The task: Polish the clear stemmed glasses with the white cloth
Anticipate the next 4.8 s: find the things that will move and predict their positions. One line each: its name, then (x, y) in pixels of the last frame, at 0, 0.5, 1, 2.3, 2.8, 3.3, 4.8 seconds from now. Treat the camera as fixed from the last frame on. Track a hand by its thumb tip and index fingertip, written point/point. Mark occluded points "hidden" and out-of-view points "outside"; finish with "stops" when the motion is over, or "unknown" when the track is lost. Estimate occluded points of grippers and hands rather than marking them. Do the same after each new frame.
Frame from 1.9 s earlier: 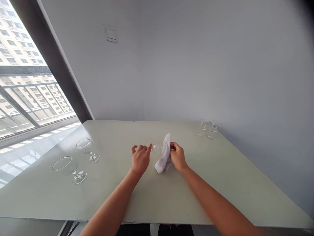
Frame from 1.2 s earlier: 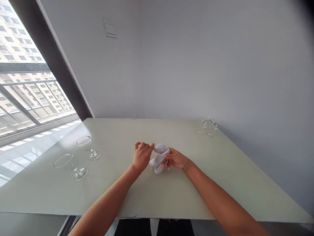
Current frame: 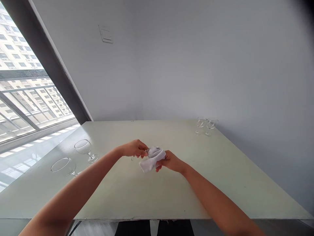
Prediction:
white cloth: (153, 159) (157, 162) (169, 148) (160, 152) (160, 150) (149, 170) (153, 173)
clear stemmed glass: (149, 153) (151, 152) (149, 156) (133, 146) (134, 144) (139, 141) (189, 125)
left hand: (147, 155)/(145, 158) (149, 154)/(145, 157) (148, 157)/(153, 162) (144, 146)/(144, 145) (145, 142)/(145, 141) (149, 144)/(140, 137) (167, 171)/(169, 165)
right hand: (157, 163)/(155, 165) (161, 162)/(161, 165) (176, 154)/(170, 156) (160, 163)/(156, 154) (161, 149)/(160, 150) (156, 166)/(155, 158) (189, 130)/(188, 131)

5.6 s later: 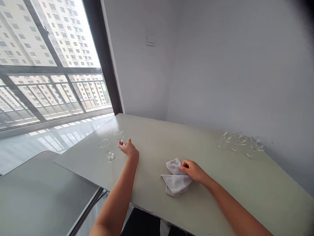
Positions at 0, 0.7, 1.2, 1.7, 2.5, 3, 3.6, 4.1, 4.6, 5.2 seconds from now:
white cloth: (177, 178) (192, 145) (193, 165) (191, 162) (189, 158) (185, 162) (187, 171) (189, 163) (205, 153) (184, 151)
clear stemmed glass: (120, 136) (163, 134) (185, 155) (181, 148) (179, 145) (182, 152) (188, 158) (182, 164) (178, 154) (179, 156)
left hand: (129, 139)/(120, 140) (166, 139)/(166, 142) (181, 158)/(179, 158) (174, 152)/(178, 150) (174, 150)/(173, 142) (176, 153)/(178, 148) (183, 159)/(185, 155) (182, 164)/(178, 172) (176, 156)/(177, 162) (178, 162)/(176, 167)
right hand: (180, 167)/(184, 170) (193, 145)/(192, 145) (187, 146)/(189, 153) unknown

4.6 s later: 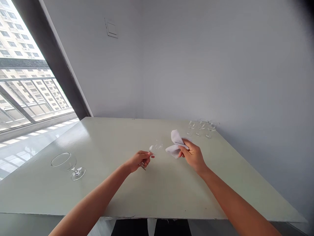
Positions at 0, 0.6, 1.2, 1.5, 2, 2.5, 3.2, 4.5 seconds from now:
white cloth: (176, 144) (159, 147) (169, 149) (162, 147) (158, 160) (160, 166) (153, 158) (144, 178)
clear stemmed glass: (153, 151) (154, 153) (162, 153) (155, 147) (159, 147) (151, 152) (142, 147) (184, 128)
left hand: (152, 154)/(154, 159) (155, 159)/(153, 164) (158, 159)/(160, 156) (153, 155)/(155, 152) (154, 156)/(156, 149) (154, 152)/(151, 144) (146, 143)/(144, 144) (149, 151)/(145, 141)
right hand: (181, 146)/(176, 142) (159, 160)/(154, 154) (173, 137)/(175, 145) (166, 143)/(166, 148) (158, 151)/(160, 157) (156, 156)/(159, 162) (155, 159)/(151, 156) (179, 134)/(179, 137)

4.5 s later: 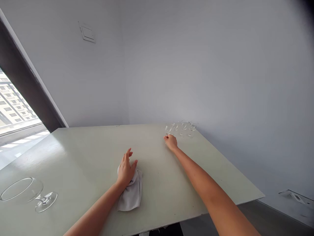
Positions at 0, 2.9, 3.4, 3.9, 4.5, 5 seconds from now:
white cloth: (130, 191) (130, 191) (130, 191) (136, 185) (147, 149) (162, 158)
clear stemmed glass: (28, 194) (28, 194) (28, 194) (54, 178) (144, 157) (153, 157)
left hand: (135, 159)/(131, 148) (70, 193)/(38, 205) unknown
right hand: (165, 137)/(165, 141) (187, 157)/(185, 156) (133, 165)/(136, 164) (131, 169)/(134, 171) (153, 155)/(151, 154) (160, 146)/(161, 151)

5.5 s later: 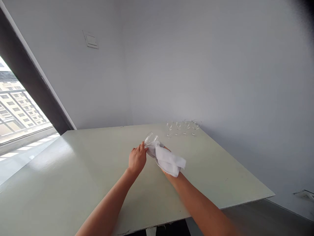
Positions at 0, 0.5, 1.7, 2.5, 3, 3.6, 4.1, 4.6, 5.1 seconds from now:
white cloth: (167, 159) (160, 146) (164, 166) (164, 157) (165, 171) (157, 162) (153, 153) (146, 151) (144, 157)
clear stemmed glass: (151, 143) (152, 152) (150, 173) (147, 172) (152, 162) (151, 165) (145, 146) (133, 142) (136, 143)
left hand: (146, 149)/(145, 143) (145, 156)/(147, 150) (150, 171)/(148, 177) (148, 172)/(141, 181) (148, 164)/(148, 159) (151, 170)/(148, 169) (147, 148)/(150, 150) (133, 144)/(139, 145) (140, 147)/(145, 145)
right hand: (160, 147)/(154, 147) (165, 151)/(161, 154) (160, 186)/(157, 186) (164, 171)/(154, 176) (168, 164)/(169, 162) (161, 161)/(156, 162) (155, 146)/(151, 147) (150, 153)/(146, 154) (149, 146)/(144, 152)

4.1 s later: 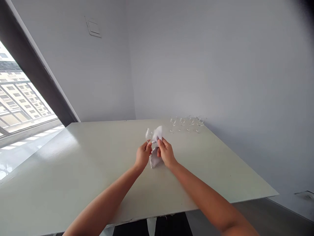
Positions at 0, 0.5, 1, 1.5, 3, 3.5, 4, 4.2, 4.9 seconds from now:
white cloth: (156, 148) (150, 146) (148, 151) (155, 160) (148, 156) (157, 164) (157, 164) (153, 173) (153, 179)
clear stemmed glass: (150, 140) (139, 137) (142, 137) (150, 141) (140, 142) (139, 142) (137, 140) (133, 138) (159, 134)
left hand: (150, 143)/(153, 145) (137, 139)/(143, 139) (144, 141)/(148, 139) (150, 145)/(151, 142) (144, 142)/(144, 142) (146, 145)/(137, 138) (144, 144)/(134, 136) (140, 141)/(130, 134) (151, 149)/(144, 139)
right hand: (159, 141)/(155, 142) (153, 147)/(150, 148) (153, 141)/(148, 147) (148, 148)/(149, 151) (150, 154)/(148, 153) (148, 146)/(141, 152) (149, 151)/(146, 155) (146, 163)/(147, 161) (157, 142)/(158, 146)

